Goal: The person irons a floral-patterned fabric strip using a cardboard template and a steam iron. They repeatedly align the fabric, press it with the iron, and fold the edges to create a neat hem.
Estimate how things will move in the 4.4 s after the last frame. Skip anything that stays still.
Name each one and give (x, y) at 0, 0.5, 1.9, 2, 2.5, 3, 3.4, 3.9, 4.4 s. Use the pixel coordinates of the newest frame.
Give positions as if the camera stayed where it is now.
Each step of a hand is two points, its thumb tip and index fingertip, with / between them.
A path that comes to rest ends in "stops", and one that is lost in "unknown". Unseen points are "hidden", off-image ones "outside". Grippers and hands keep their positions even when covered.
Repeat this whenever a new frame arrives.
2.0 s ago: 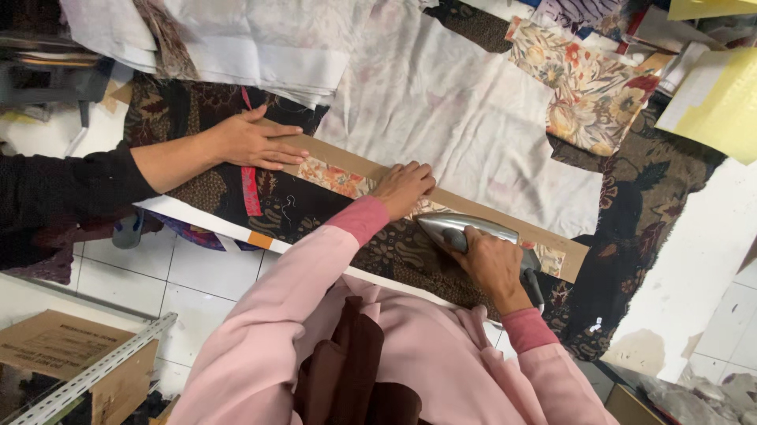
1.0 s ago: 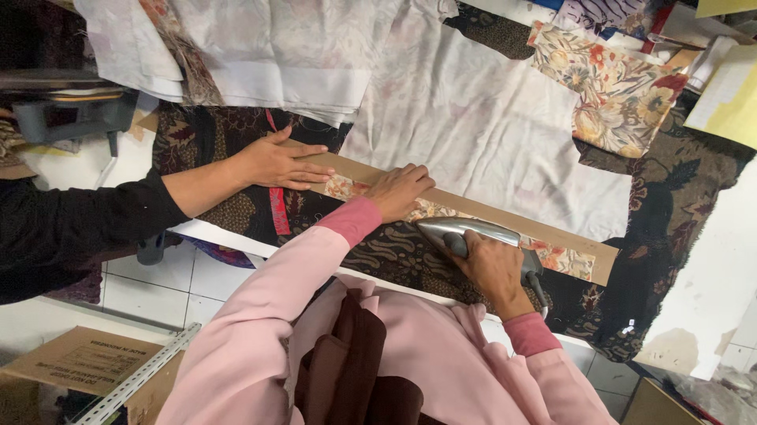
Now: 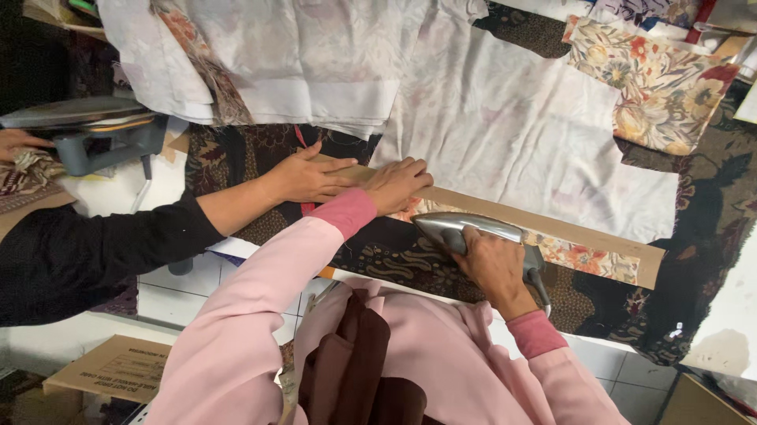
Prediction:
grey steam iron: (475, 235) (452, 236) (416, 218) (418, 218) (440, 236) (415, 226) (452, 240) (528, 263) (599, 307)
long brown cardboard template: (485, 213) (475, 214) (473, 215) (475, 214) (477, 218) (483, 220) (472, 220) (473, 227) (472, 226)
floral fabric panel with white reverse: (509, 128) (502, 132) (501, 138) (502, 136) (504, 139) (509, 146) (500, 144) (505, 150) (497, 149)
left hand: (413, 203)/(429, 185) (403, 200)/(423, 187) (404, 185)/(417, 189) (400, 182)/(413, 189) (336, 191)/(342, 180) (339, 204)/(350, 187) (368, 215)/(349, 189) (375, 222)/(356, 195) (372, 223)/(355, 198)
right hand: (454, 253)/(471, 242) (430, 252)/(446, 245) (384, 221)/(399, 216) (387, 219)/(399, 212) (419, 248)/(433, 246) (395, 238)/(405, 233) (430, 257)/(444, 251) (504, 274)/(522, 271) (575, 323)/(593, 317)

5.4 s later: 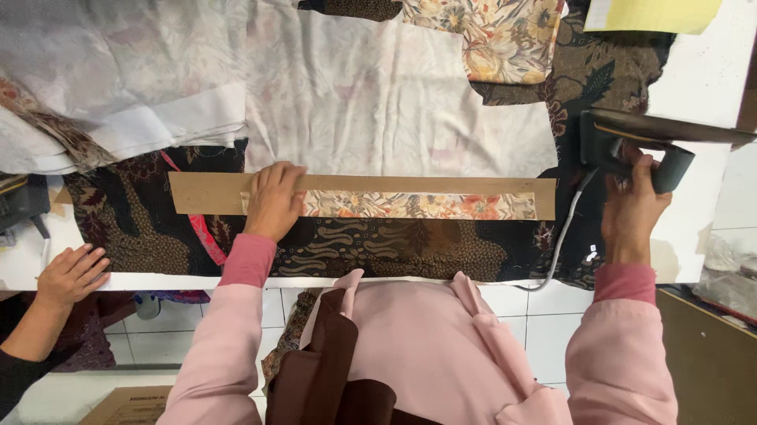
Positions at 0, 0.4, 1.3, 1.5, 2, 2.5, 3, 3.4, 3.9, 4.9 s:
long brown cardboard template: (364, 189) (365, 197) (171, 121) (165, 131) stops
floral fabric panel with white reverse: (373, 109) (378, 113) (371, 121) (380, 121) (379, 122) (376, 126) (372, 127) (376, 132) (375, 131) (309, 145)
left hand: (300, 197)/(301, 172) (308, 208)/(311, 199) (159, 178)/(133, 169) (292, 221)/(270, 186) (284, 209)/(285, 204) (304, 219)/(305, 208) (296, 229)/(300, 221) (332, 223)/(336, 199) (408, 247)/(413, 228) (259, 210)/(250, 203)
right hand: (645, 158)/(644, 158) (563, 196)/(584, 190) (483, 220)/(486, 198) (499, 224)/(508, 200) (487, 224)/(484, 215) (496, 218)/(489, 209) (501, 232)/(495, 214) (501, 218)/(528, 211) (513, 204)/(513, 196) (365, 217)/(371, 197)

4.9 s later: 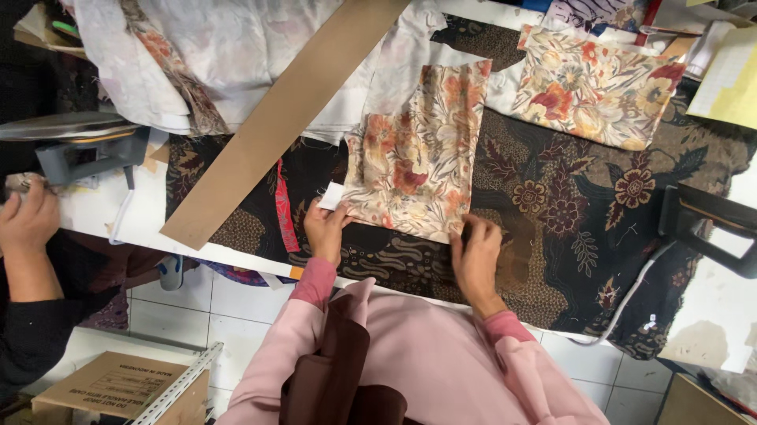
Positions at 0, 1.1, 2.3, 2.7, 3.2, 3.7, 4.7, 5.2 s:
floral fabric panel with white reverse: (414, 153) (437, 142) (616, 298) (607, 279) (553, 180) (457, 220) (460, 200) (549, 135)
left hand: (346, 201)/(337, 193) (356, 193)/(365, 179) (516, 284)/(536, 269) (494, 259)/(517, 244) (471, 235)/(485, 218) (402, 284)/(401, 271) (441, 170)/(446, 155) (543, 100)/(542, 74)
right hand: (453, 233)/(464, 215) (517, 212)/(514, 190) outside outside (754, 300)/outside (542, 321)/(535, 306) (520, 204)/(538, 194) (644, 139)/(653, 130)

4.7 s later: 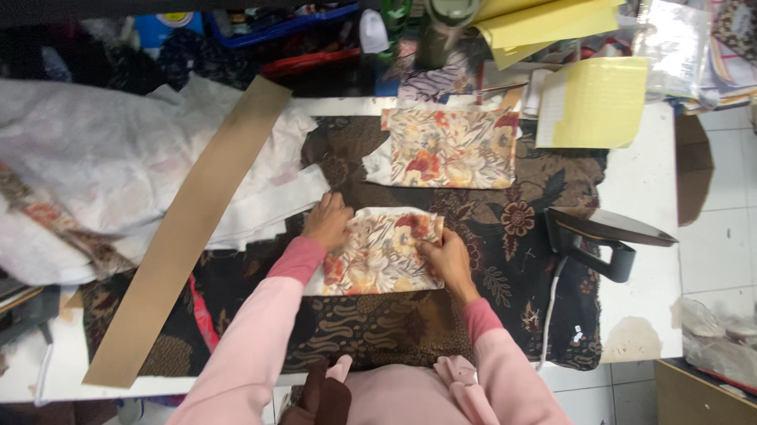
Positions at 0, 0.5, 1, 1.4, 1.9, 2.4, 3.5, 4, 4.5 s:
long brown cardboard template: (187, 230) (187, 230) (187, 230) (207, 217) (191, 182) (191, 182) (191, 182) (191, 182) (205, 182)
floral fabric panel with white reverse: (381, 250) (431, 179) (443, 151) (462, 144) stops
floral fabric panel with white reverse: (148, 171) (148, 171) (148, 171) (148, 171) (191, 163) (179, 155) (371, 215) (377, 230) (378, 239)
left hand: (347, 231)/(347, 218) (401, 158)/(397, 138) (268, 204)/(257, 177) (186, 247)/(130, 210) (187, 234)/(183, 214) (169, 225)/(162, 219) (256, 308)/(264, 296) (266, 326)/(274, 313) (173, 235)/(113, 195)
right hand: (421, 244)/(435, 231) (489, 169)/(496, 159) (496, 156)/(520, 130) (302, 214)/(294, 199) (285, 193)/(272, 184) (247, 172)/(247, 174) (488, 300)/(480, 289) (490, 322)/(485, 310) (470, 294)/(464, 278)

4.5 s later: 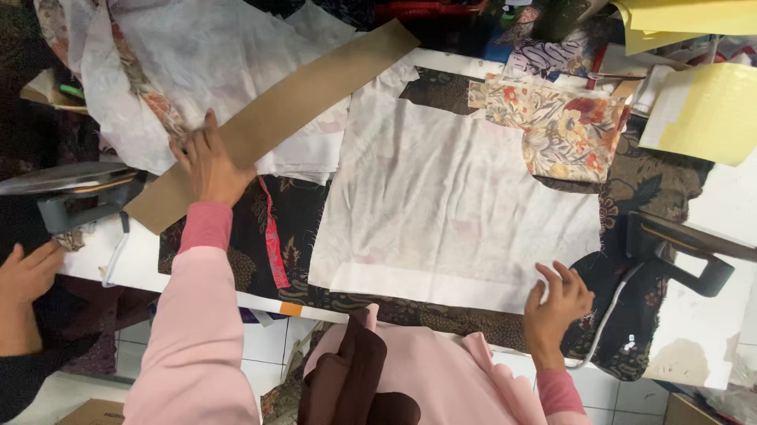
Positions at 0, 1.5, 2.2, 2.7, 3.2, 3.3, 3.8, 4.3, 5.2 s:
long brown cardboard template: (266, 120) (399, 245) (414, 254) (431, 262) stops
floral fabric panel with white reverse: (450, 210) (463, 203) (463, 203) (463, 203) (457, 197) (458, 198) (464, 198) stops
left hand: (254, 164)/(210, 110) (377, 261)/(377, 222) (386, 273)/(389, 240) (399, 298)/(406, 283) (396, 290)/(400, 284) (388, 286)/(394, 278) (371, 291)/(380, 261) stops
right hand: (539, 284)/(538, 267) (576, 267)/(596, 252) (577, 274)/(581, 265) (512, 310)/(527, 277) (510, 315)/(526, 280) (508, 316)/(524, 281) (515, 316)/(535, 282) stops

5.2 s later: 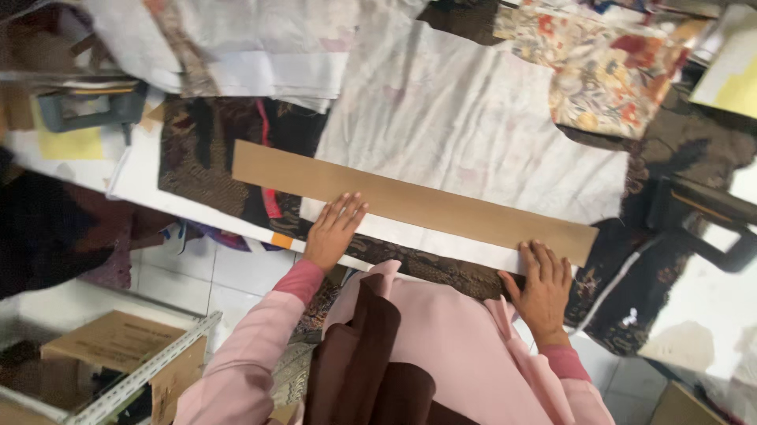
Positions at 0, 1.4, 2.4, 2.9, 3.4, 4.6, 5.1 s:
long brown cardboard template: (410, 203) (414, 194) (395, 196) (395, 194) (397, 195) (428, 198) (434, 201)
left hand: (349, 226)/(364, 203) (361, 199)/(355, 193) (357, 190)/(376, 171) (354, 193)/(378, 170) (363, 191)/(382, 178) (471, 233)/(484, 195) (480, 221)/(497, 200)
right hand: (500, 273)/(524, 244) (543, 244)/(552, 238) (540, 246)/(555, 217) (544, 248)/(556, 220) (543, 245)/(554, 218) (548, 246)/(561, 219) (565, 243)/(564, 220)

